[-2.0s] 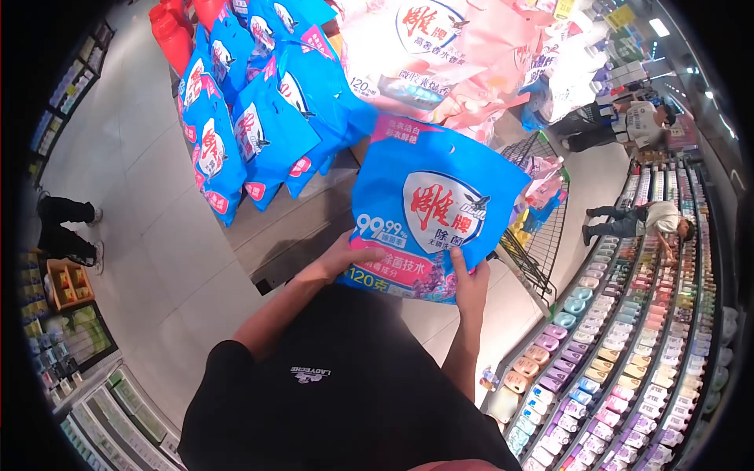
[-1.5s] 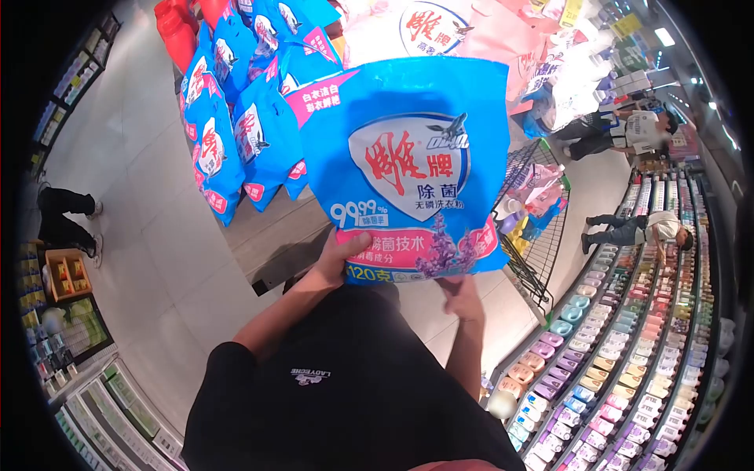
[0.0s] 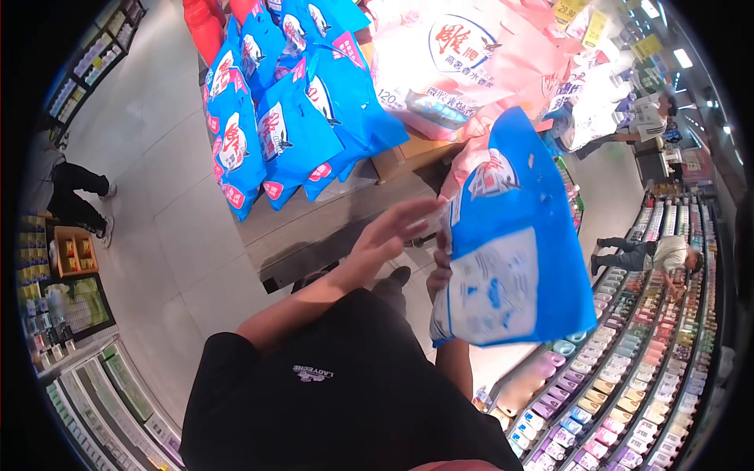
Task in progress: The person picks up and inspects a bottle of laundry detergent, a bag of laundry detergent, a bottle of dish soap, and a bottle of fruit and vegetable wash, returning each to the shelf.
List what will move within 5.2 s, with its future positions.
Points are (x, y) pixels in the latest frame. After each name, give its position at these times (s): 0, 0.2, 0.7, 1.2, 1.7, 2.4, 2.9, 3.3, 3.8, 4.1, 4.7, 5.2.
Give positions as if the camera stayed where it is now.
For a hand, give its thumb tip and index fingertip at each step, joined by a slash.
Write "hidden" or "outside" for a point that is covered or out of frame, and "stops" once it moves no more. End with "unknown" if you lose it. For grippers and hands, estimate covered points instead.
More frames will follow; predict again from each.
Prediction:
blue laundry detergent bag: (509, 235) (490, 234) (443, 213) (433, 212) (419, 213) (414, 210) (410, 211) (413, 210) stops
left hand: (408, 248)/(430, 197) (412, 233)/(428, 193) (394, 211)/(391, 202) (374, 203)/(381, 193) (333, 171)/(350, 173) (338, 161)/(354, 164) (352, 161)/(365, 170) (352, 160)/(365, 167) (353, 159)/(366, 166) (353, 159)/(366, 162) stops
right hand: (462, 266)/(456, 249) (448, 276)/(440, 255) (448, 281)/(454, 259) (464, 296)/(447, 258) (448, 303)/(430, 266) (453, 286)/(428, 255) stops

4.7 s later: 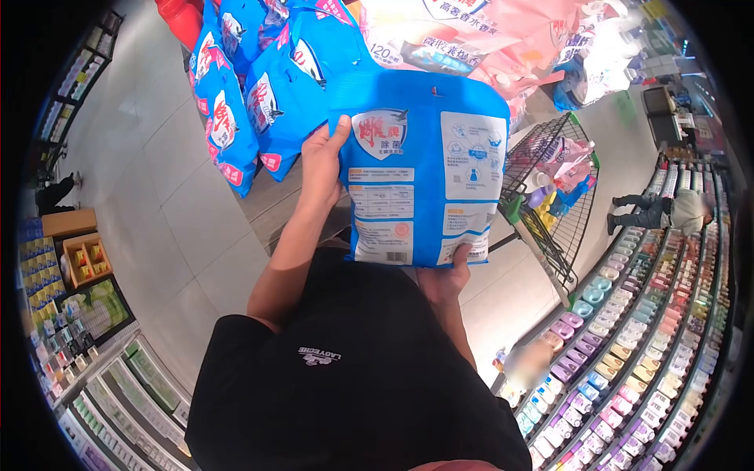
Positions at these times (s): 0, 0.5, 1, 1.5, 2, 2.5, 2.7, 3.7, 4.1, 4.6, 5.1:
blue laundry detergent bag: (424, 167) (423, 167) (420, 168) (418, 168) (455, 165) (392, 162) (419, 189) (351, 156) (338, 161) (333, 169) (340, 165)
left hand: (345, 117)/(360, 117) (342, 117)/(357, 119) (336, 116)/(347, 121) (340, 114)/(354, 122) (426, 249)/(404, 148) (384, 194)/(376, 170) (394, 216)/(408, 197) (341, 210)/(325, 186) (337, 216)/(321, 201) (330, 216)/(313, 194) (333, 219)/(318, 200)
right hand: (473, 245)/(443, 214) (479, 249)/(445, 216) (495, 263)/(456, 218) (491, 256)/(454, 213) (451, 264)/(478, 236) (399, 245)/(412, 228) (423, 230)/(438, 203) (400, 183)/(409, 176) (383, 180)/(394, 170) (375, 184)/(387, 176) (380, 190)/(390, 182)

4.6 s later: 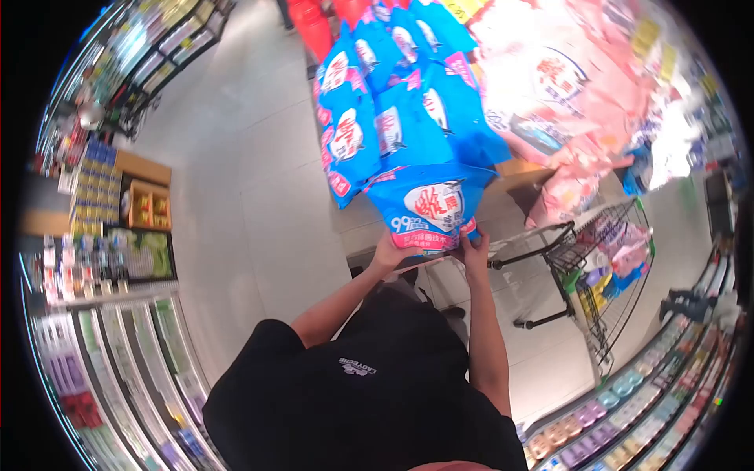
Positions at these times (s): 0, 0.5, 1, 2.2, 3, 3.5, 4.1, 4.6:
blue laundry detergent bag: (431, 207) (436, 206) (477, 237) (409, 202) stops
shopping cart with green trim: (603, 271) (603, 271) (603, 271) (603, 271) (605, 283) (602, 273) (614, 267) (628, 261)
left hand: (419, 246)/(408, 224) (421, 250)/(410, 230) (430, 266)/(427, 247) (420, 244)/(420, 242) (589, 291)/(594, 281) (593, 282)/(592, 278) (610, 267)/(611, 265) (637, 253)/(637, 248)
right hand: (463, 230)/(473, 226) (465, 236)/(474, 232) (472, 268)/(480, 251) (501, 333)/(498, 328) (614, 348)/(619, 344) (608, 344)/(613, 345) (619, 333)/(624, 333) (636, 314)/(640, 316)

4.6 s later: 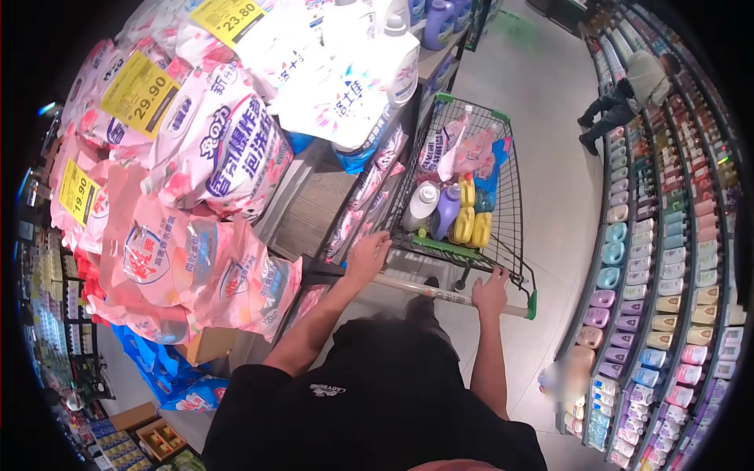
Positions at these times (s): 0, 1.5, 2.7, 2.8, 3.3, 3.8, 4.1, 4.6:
shopping cart with green trim: (462, 194) (494, 132) (497, 114) (501, 111) (516, 104) (522, 94) (523, 88) (522, 79)
left hand: (388, 246)/(387, 239) (468, 171)/(456, 166) (474, 116)/(460, 125) (477, 111)/(464, 119) (492, 97)/(481, 105) (497, 84)/(489, 91) (496, 76)/(489, 84) (499, 72)/(492, 79)
right hand: (482, 281)/(496, 270) (527, 180)/(534, 177) (529, 150)/(536, 147) (530, 146)/(537, 144) (540, 130)/(544, 129) (544, 114)/(547, 114) (543, 105)/(546, 104) (544, 95)/(545, 95)

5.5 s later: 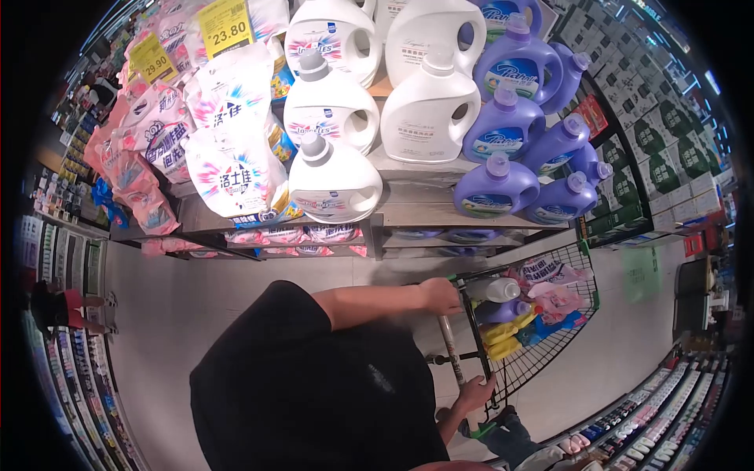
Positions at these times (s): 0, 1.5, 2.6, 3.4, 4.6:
shopping cart with green trim: (524, 316) (542, 315) (556, 278) (597, 286) (617, 255)
left hand: (460, 311)/(445, 306) (486, 304)/(473, 301) (481, 320)/(481, 308) (537, 309)/(531, 306) (585, 294)/(581, 292)
right hand: (484, 378)/(495, 374) (514, 367)/(522, 364) (533, 368)/(544, 364) (569, 354)/(576, 348) (612, 320)/(615, 315)

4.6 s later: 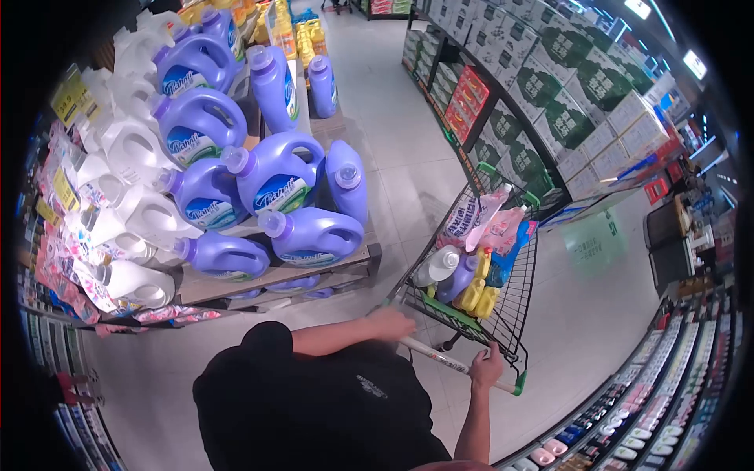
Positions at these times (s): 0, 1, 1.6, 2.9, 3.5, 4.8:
shopping cart with green trim: (474, 261) (479, 205) (455, 174) (413, 119) (394, 102) (384, 87)
left hand: (406, 333)/(403, 331) (446, 287)/(429, 290) (454, 251)/(441, 259) (401, 154)/(394, 157) (381, 132)/(375, 131) (374, 111)/(372, 111)
right hand: (485, 352)/(490, 343) (508, 291)/(509, 282) (506, 235)/(505, 227) (457, 151)/(456, 148) (432, 125)/(432, 123) (415, 103)/(415, 102)

